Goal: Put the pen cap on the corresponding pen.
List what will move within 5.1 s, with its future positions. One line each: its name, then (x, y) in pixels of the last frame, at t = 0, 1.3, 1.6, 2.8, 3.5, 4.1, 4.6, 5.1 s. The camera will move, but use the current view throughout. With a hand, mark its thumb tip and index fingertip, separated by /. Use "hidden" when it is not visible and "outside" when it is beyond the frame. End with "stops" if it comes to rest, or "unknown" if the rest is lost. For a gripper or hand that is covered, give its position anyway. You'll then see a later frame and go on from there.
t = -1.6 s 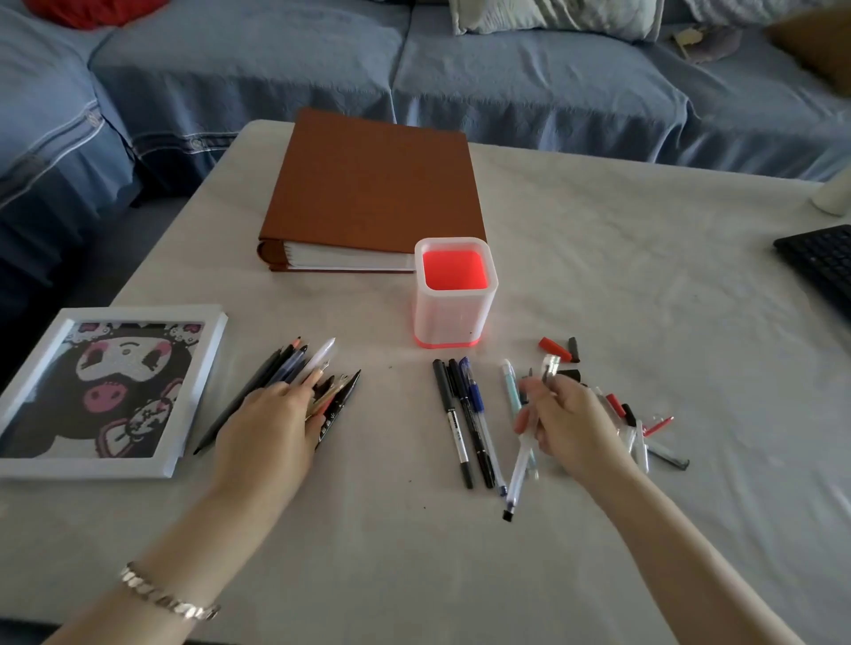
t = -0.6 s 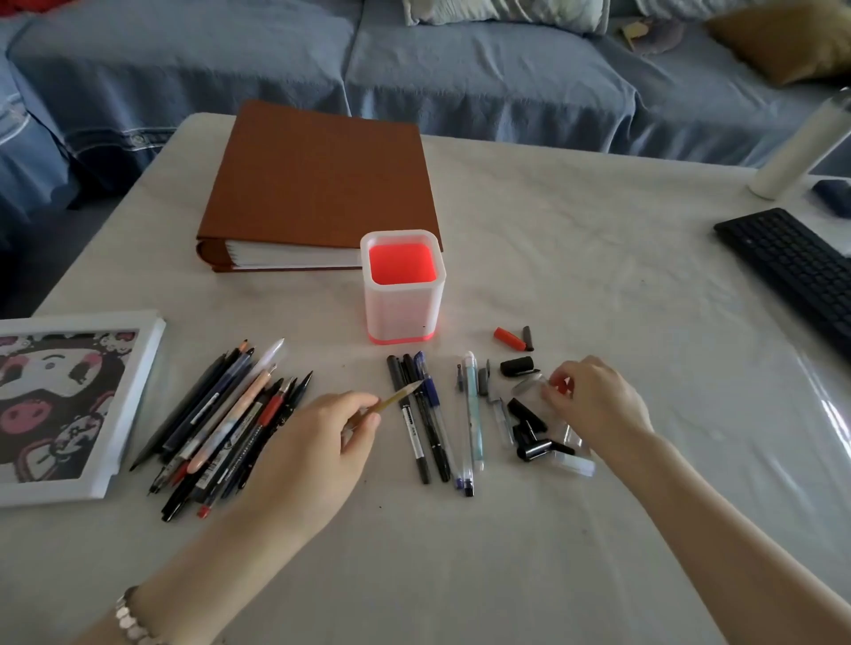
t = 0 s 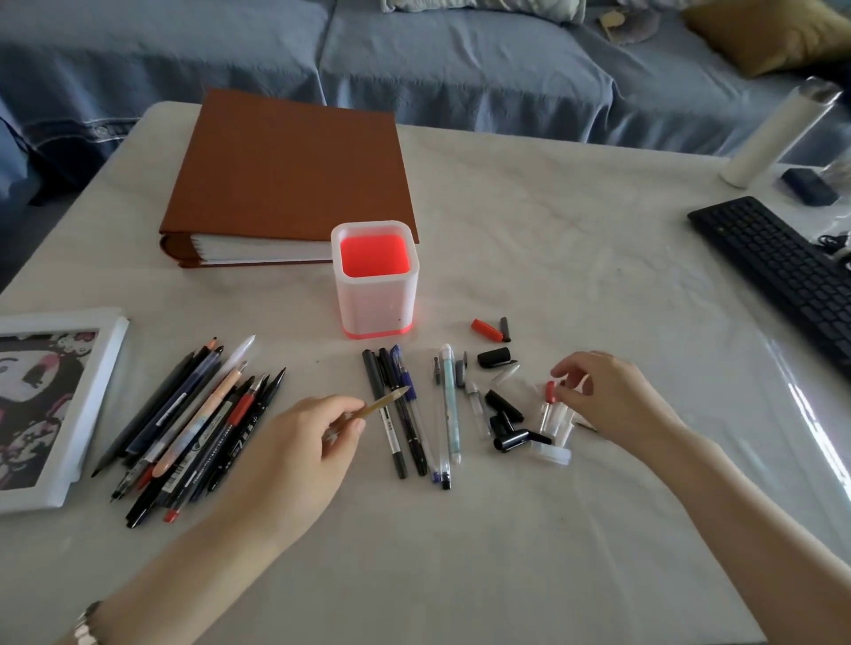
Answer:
gold gel pen: (364, 411) (392, 421) (419, 413) (316, 464) (397, 401) (409, 415) stops
smoky clear pen cap: hidden hidden (607, 429) (450, 432) (448, 345) (427, 362) stops
black twin-tip marker: (247, 428) (247, 428) (247, 428) (247, 428) (247, 428) (255, 391) (312, 410) (374, 417)
large black marker cap: (504, 406) (504, 406) (504, 406) hidden hidden (497, 400) (491, 378) (481, 389)
left hand: (361, 417)/(370, 406) (381, 422)/(392, 411) (395, 419)/(405, 410) (416, 453)/(423, 421) (242, 457)/(251, 440) (235, 484)/(252, 450) (332, 409)/(339, 398) (394, 421)/(414, 401)
right hand: (552, 386)/(548, 382) (549, 412)/(549, 407) (596, 439)/(607, 427) (441, 425)/(432, 431) (430, 358)/(434, 370) (497, 392)/(497, 385) (492, 380)/(476, 384) (494, 385)/(473, 382)

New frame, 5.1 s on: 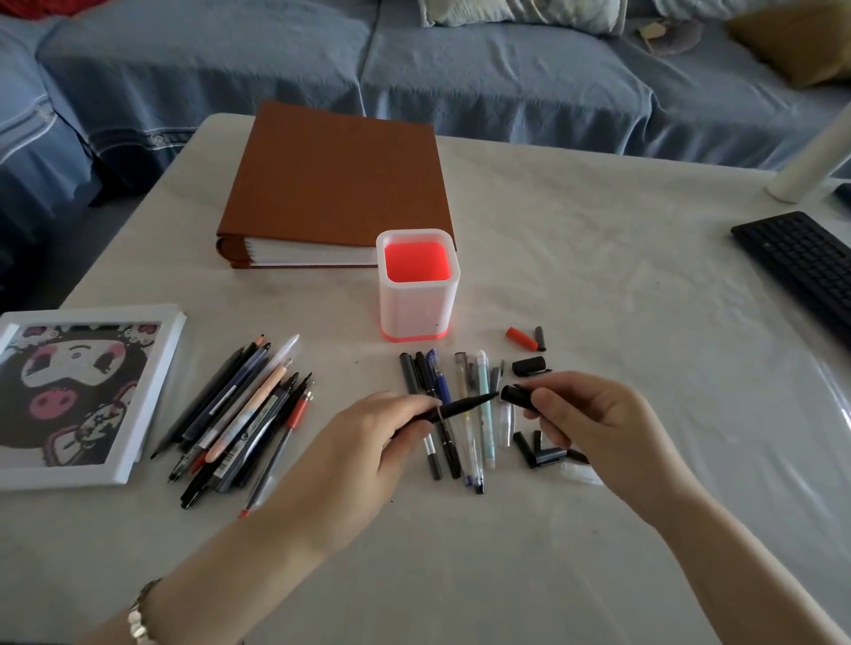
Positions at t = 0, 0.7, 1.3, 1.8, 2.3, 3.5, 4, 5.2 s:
black twin-tip marker: (432, 415) (466, 455) (386, 412) (395, 392) (418, 409) (448, 400) (441, 401) (441, 401)
large black marker cap: (520, 396) (494, 449) (366, 358) (338, 385) (352, 406) (432, 366) stops
small black marker cap: (592, 397) (592, 397) (595, 393) (530, 399) (502, 416) hidden (469, 453) (469, 453)
red gel pen: (278, 452) (278, 452) (278, 452) (278, 452) (278, 452) (309, 423) (364, 424) (429, 434)
clear pen cap with red clip: (622, 408) (622, 408) (622, 408) (622, 408) (622, 408) (622, 408) (618, 427) (508, 388)
left hand: (436, 423)/(454, 404) (475, 454)/(479, 453) (383, 384)/(385, 395) (381, 383)/(379, 386) (414, 413)/(401, 415) (300, 444)/(299, 437) (365, 422)/(369, 418) (437, 437)/(457, 426)
right hand: (532, 393)/(513, 388) (495, 435)/(474, 437) (587, 394)/(583, 388) (525, 404)/(526, 390) (490, 425)/(490, 407) (455, 409)/(466, 402) (591, 436)/(580, 426) (528, 382)/(518, 376)

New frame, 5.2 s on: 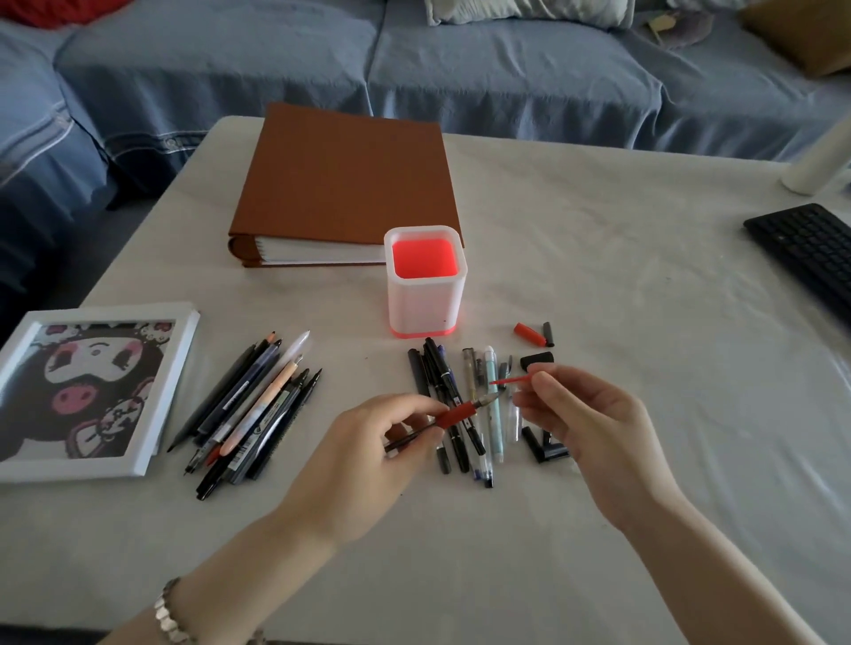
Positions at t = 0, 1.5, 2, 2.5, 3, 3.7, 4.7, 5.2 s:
red gel pen: (436, 426) (480, 422) (456, 416) stops
clear pen cap with red clip: (513, 380) (493, 362) (455, 369) stops
slim black pen: (285, 424) (310, 391) (355, 400) (378, 413) (387, 421) (386, 423) (414, 433) (399, 427)
slim black pen cap: (533, 444) (533, 444) (533, 444) (533, 444) (538, 437) (540, 410) (485, 398) (465, 403)
large black marker cap: (555, 451) (555, 451) (555, 451) (568, 425) hidden hidden hidden hidden
left hand: (444, 430)/(464, 418) (279, 462)/(288, 446) (352, 406)/(355, 398) (380, 408)/(391, 393) (391, 415)/(401, 402) (395, 426)/(414, 426) (425, 451)/(451, 439) (430, 439)/(436, 451)
right hand: (534, 375)/(524, 369) (476, 382)/(475, 365) (561, 415)/(547, 410) (556, 423)/(557, 416) (531, 422)/(542, 436) (533, 405)/(522, 398) (491, 391)/(500, 385) (473, 399)/(471, 389)

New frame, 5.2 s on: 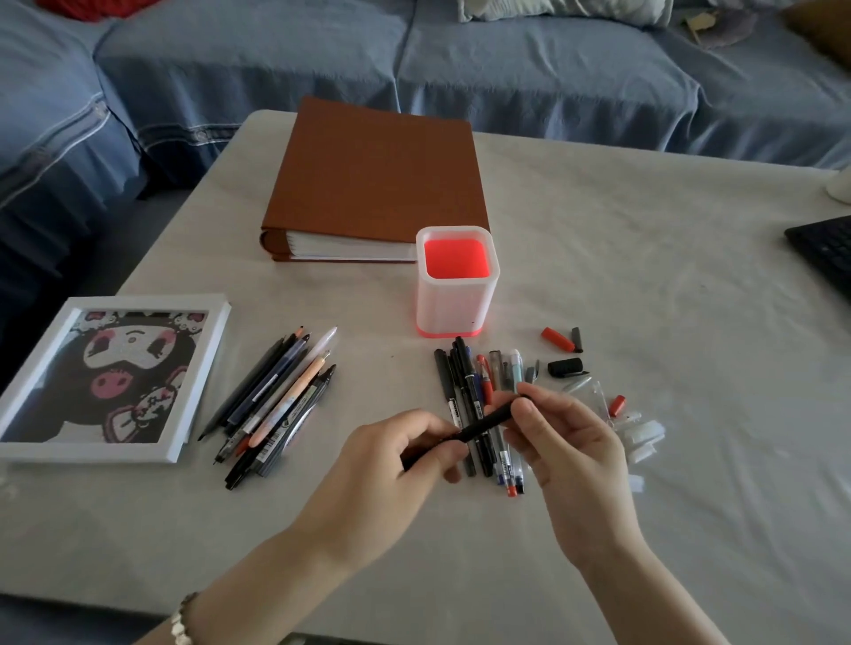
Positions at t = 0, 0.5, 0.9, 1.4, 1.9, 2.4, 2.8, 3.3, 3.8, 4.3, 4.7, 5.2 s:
slim black pen: (463, 435) (472, 414) (510, 430) (505, 440) (505, 440) (505, 440) (505, 440) (505, 440) (505, 440) hidden hidden hidden
slim black pen cap: (509, 410) (522, 391) (519, 373) (504, 377) (504, 377) (504, 377) (504, 377) hidden hidden hidden hidden hidden
thick black whiteboard marker: (295, 419) (295, 419) (319, 387) (382, 395) (427, 409) (461, 424) (465, 434) (457, 418) (488, 417) (513, 424) stops
wide black whiteboard marker cap: (565, 367) (565, 367) (565, 367) (563, 368) (585, 343) (548, 376) (521, 407) (517, 380) (479, 367) (503, 367) stops
peach pen: (287, 402) (287, 402) (287, 402) (287, 402) (287, 402) (287, 402) (287, 402) (287, 402) (319, 384) (416, 395) (444, 417) (435, 421)
left hand: (464, 442)/(470, 455) (455, 418)/(457, 431) (297, 452)/(300, 423) (384, 398)/(388, 374) (434, 413)/(444, 400) (468, 434)/(490, 413) (487, 451)/(486, 439) (453, 397)/(445, 427) (293, 431)/(294, 422) (416, 399)/(420, 403) (439, 417)/(445, 422) (434, 423)/(440, 430)
right hand: (512, 405)/(509, 395) (493, 403)/(512, 366) (508, 371)/(517, 352) (576, 377)/(558, 362) (582, 349)/(577, 331) (552, 377)/(547, 342) (516, 406)/(513, 380) (486, 398)/(499, 350) (477, 378)/(485, 357) (611, 414)/(601, 411) (602, 473)/(616, 466) (565, 407)/(564, 402)

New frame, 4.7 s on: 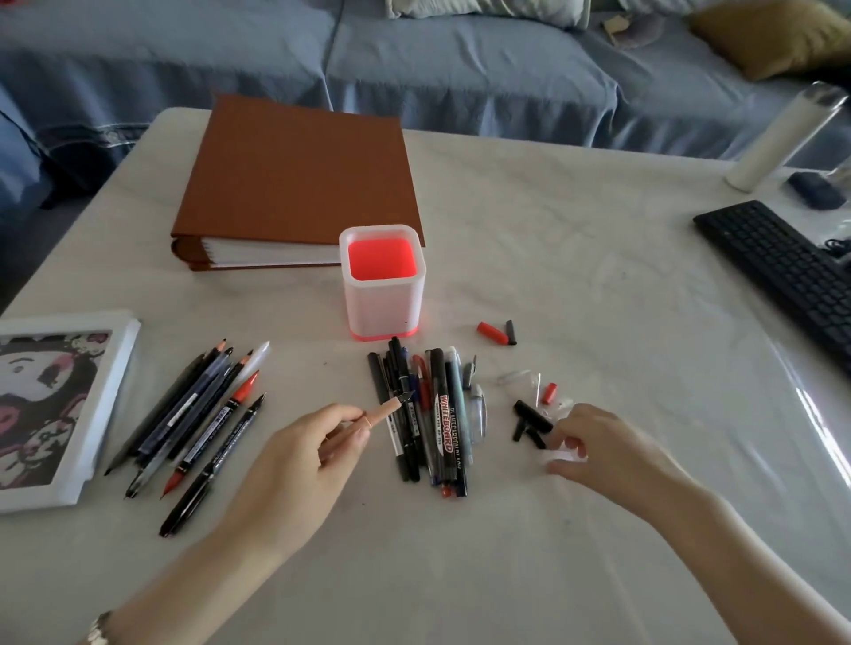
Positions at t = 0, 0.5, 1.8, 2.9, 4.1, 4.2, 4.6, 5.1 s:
peach pen: (359, 426) (345, 433) (341, 444) (376, 441) (343, 444) stops
clear pen cap: (477, 412) (477, 412) (436, 408) (447, 389) (350, 387) stops
black twin-tip marker: (213, 465) (213, 465) (213, 465) (230, 435) (338, 437) (337, 438) (362, 440) (382, 448)
small black marker cap: (537, 438) hidden hidden hidden (519, 401) (520, 401) (475, 393) (449, 425)
left hand: (367, 423)/(373, 428) (361, 430)/(367, 438) (387, 450)/(390, 459) (219, 493)/(217, 473) (358, 439)/(365, 435) (367, 438)/(370, 440) (373, 449)/(393, 435) (380, 457)/(400, 433)
right hand: (537, 461)/(548, 452) (499, 400)/(498, 395) (421, 414)/(406, 419) (420, 387)/(439, 358) (517, 408)/(520, 413) (521, 394)/(526, 404) (465, 397)/(453, 389) (436, 427)/(417, 435)

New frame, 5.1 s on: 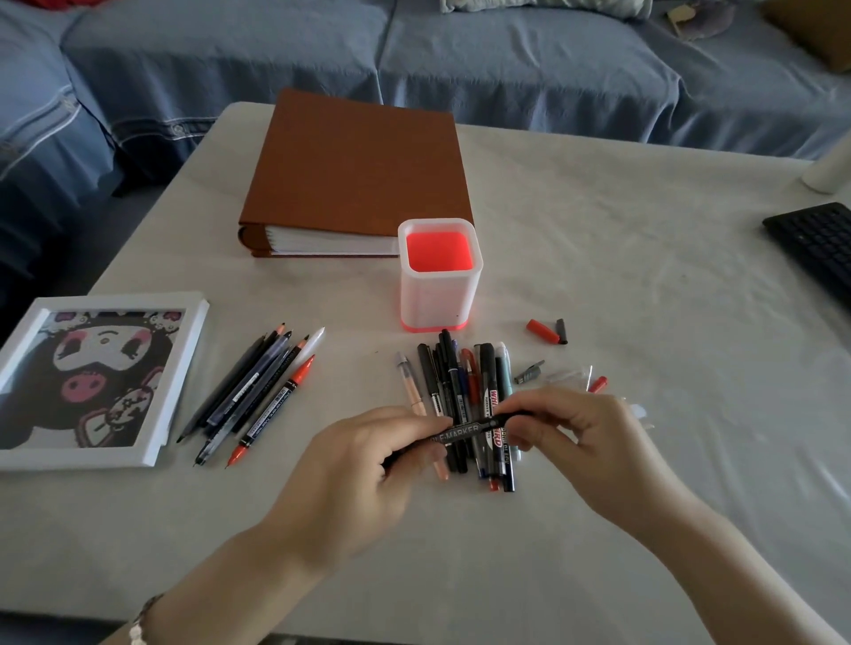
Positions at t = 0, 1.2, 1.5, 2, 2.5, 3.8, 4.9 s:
black twin-tip marker: (455, 434) (465, 400) (433, 423) stops
small black marker cap: (513, 418) (481, 355) (423, 359) hidden hidden hidden hidden
red twin-tip marker: (273, 410) (287, 402) (306, 393) (382, 388) (426, 403) (444, 359) (399, 397)
large red marker cap: (543, 330) (543, 330) (543, 330) (540, 329) (523, 378) (469, 337) (334, 384)
small red marker cap: (598, 384) (598, 384) (598, 384) (598, 384) (598, 384) (598, 384) (522, 414)
left hand: (445, 444)/(461, 423) (277, 437)/(275, 420) (287, 448)/(275, 440) (384, 392)/(389, 368) (412, 418)/(434, 394) (452, 357)/(471, 360) (380, 383)/(380, 385)
right hand: (498, 419)/(484, 425) (467, 322)/(471, 358) (477, 333)/(483, 324) (541, 326)/(540, 323) (529, 373)/(516, 369) (618, 377)/(600, 370) (495, 419)/(496, 404)

